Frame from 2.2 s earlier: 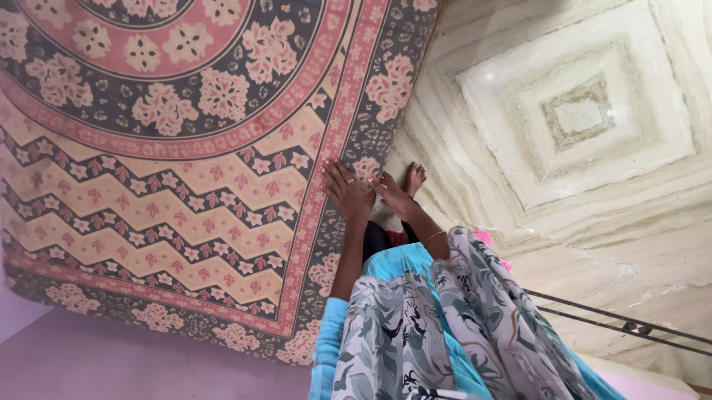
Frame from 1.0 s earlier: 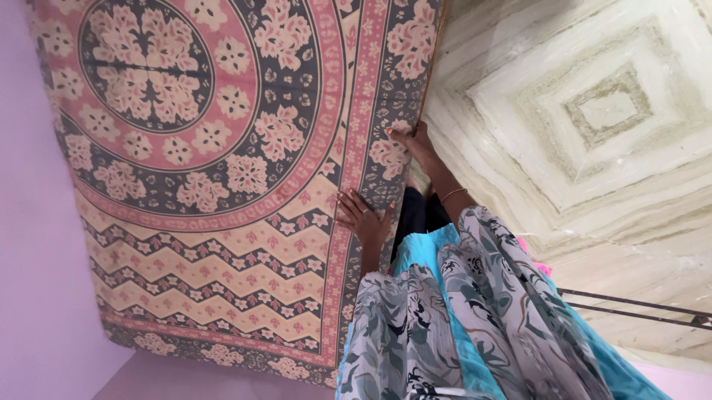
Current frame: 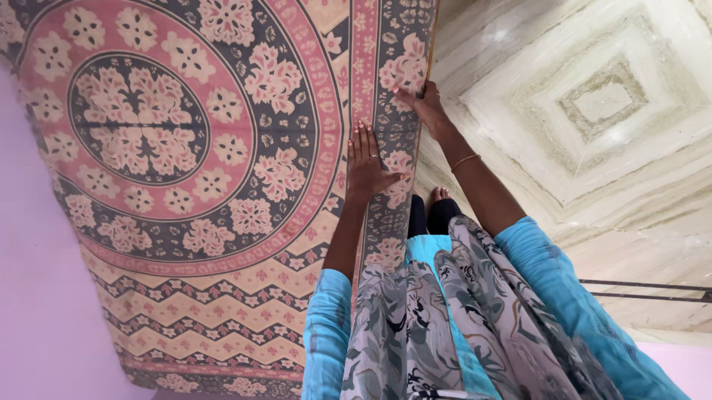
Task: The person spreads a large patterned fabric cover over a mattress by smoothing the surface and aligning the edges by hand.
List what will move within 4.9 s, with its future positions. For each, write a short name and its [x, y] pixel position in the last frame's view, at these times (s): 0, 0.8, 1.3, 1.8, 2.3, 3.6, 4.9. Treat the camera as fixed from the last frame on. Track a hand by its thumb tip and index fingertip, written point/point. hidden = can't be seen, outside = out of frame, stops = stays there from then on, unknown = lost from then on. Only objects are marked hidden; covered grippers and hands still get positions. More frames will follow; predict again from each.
pink and grey patterned mattress cover: [211, 167] [222, 208] [233, 169] [232, 148] [234, 144] [183, 53] outside
left hand: [402, 176]/[365, 126] [400, 113]/[385, 69] [425, 124]/[385, 69] [424, 62]/[390, 20] [430, 64]/[390, 18] outside outside
right hand: [395, 92]/[409, 85] [397, 93]/[421, 71] [421, 32]/[437, 14] [405, 16]/[422, 5] [430, 13]/[435, 6] outside outside

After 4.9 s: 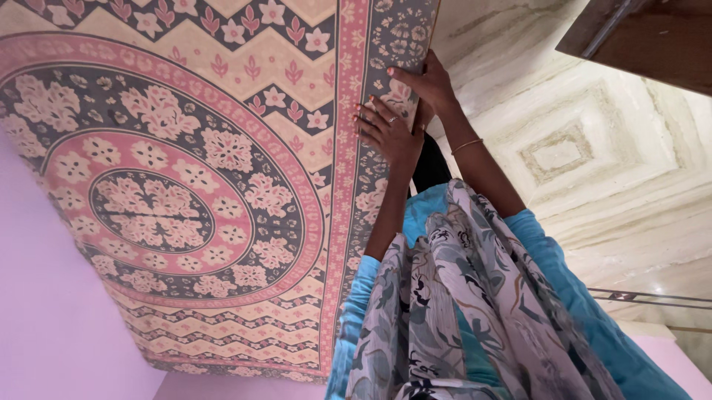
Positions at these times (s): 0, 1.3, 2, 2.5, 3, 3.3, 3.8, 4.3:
pink and grey patterned mattress cover: [206, 178] [223, 141] [189, 100] [191, 111] [197, 201] [210, 236] [267, 262] [305, 276]
left hand: [421, 125]/[371, 99] [426, 66]/[371, 35] [418, 28]/outside [423, 28]/outside [357, 117]/[322, 118] [361, 169]/[327, 179] [368, 184]/[330, 188] [364, 257]/[337, 266]
right hand: [393, 75]/[410, 54] outside outside outside [363, 109]/[349, 78] [374, 132]/[357, 105] [367, 137]/[358, 108] [355, 245]/[334, 232]

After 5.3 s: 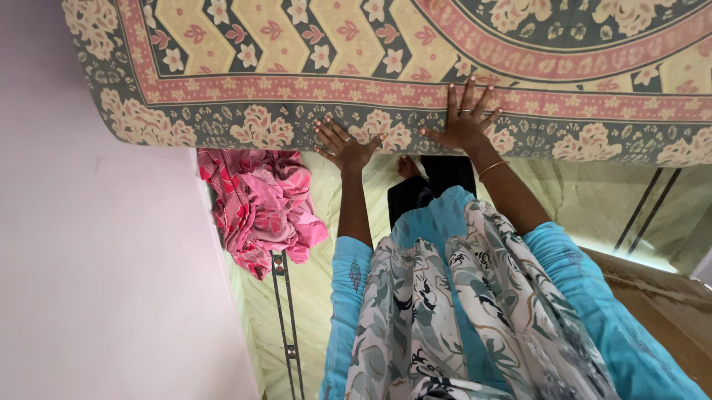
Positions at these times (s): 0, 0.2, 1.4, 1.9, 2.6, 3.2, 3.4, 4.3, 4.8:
pink and grey patterned mattress cover: [400, 61] [401, 53] [376, 17] [287, 41] [272, 32] [349, 27] [339, 31] outside outside
left hand: [383, 136]/[324, 120] [384, 134]/[325, 120] [330, 145]/[300, 124] [163, 106]/[128, 101] [151, 106]/[100, 104] [141, 122]/[144, 136] [202, 98]/[164, 104] [348, 102]/[335, 65] [465, 80]/[446, 41]
right hand: [421, 134]/[453, 84] [421, 134]/[453, 86] [360, 43]/[383, 10] [212, 87]/[215, 45] [176, 106]/[164, 69] [291, 94]/[303, 61] [312, 85]/[329, 53] [467, 91]/[499, 66] [574, 118]/[624, 119]

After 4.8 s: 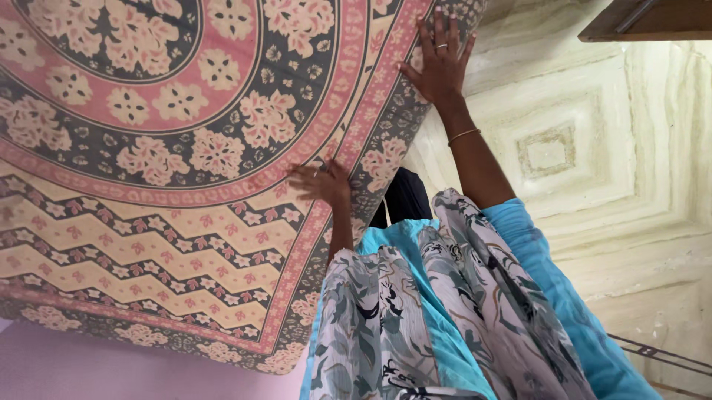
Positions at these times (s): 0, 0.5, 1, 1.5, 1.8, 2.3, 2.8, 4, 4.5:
pink and grey patterned mattress cover: [195, 144] [207, 94] [216, 57] [202, 10] outside outside outside outside outside
left hand: [328, 156]/[293, 165] [401, 66]/[363, 42] [400, 67]/[358, 45] [402, 71]/[358, 54] [402, 71]/[360, 53] [408, 32]/[371, 10] outside outside outside
right hand: [398, 69]/[419, 21] [406, 74]/[420, 26] [430, 32]/outside outside outside outside outside outside outside

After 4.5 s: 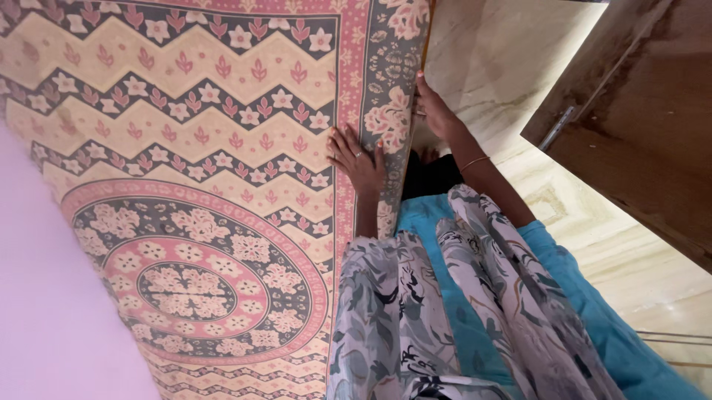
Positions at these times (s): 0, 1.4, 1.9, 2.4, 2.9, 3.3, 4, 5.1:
pink and grey patterned mattress cover: [211, 189] [201, 159] [201, 170] [209, 195] [220, 211] [220, 208] [222, 220] [223, 213]
left hand: [381, 143]/[344, 127] [379, 113]/[338, 97] [378, 101]/[338, 92] stops
right hand: [419, 75]/[407, 87] outside outside outside outside outside unknown

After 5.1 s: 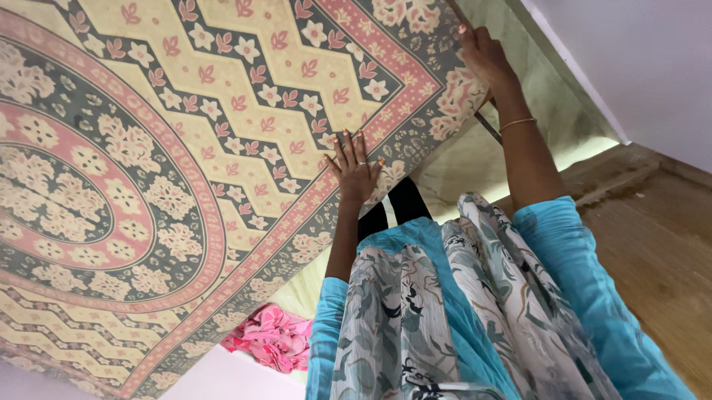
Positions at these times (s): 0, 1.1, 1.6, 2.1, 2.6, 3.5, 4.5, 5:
pink and grey patterned mattress cover: [178, 161] [208, 223] [213, 264] [230, 245] [218, 253] [191, 258] [128, 296] [135, 287]
left hand: [381, 162]/[358, 134] [290, 210]/[259, 215] [282, 256]/[254, 255] [269, 280]/[243, 285] [236, 304]/[223, 315] [222, 299]/[214, 324] [207, 337]/[211, 345] [210, 355]/[217, 336]
right hand: [462, 31]/[472, 39] [314, 192]/[303, 165] [307, 198]/[301, 167] [261, 275]/[239, 254] [248, 294]/[217, 263] [257, 284]/[227, 246] [186, 343]/[152, 338] [196, 338]/[162, 325]

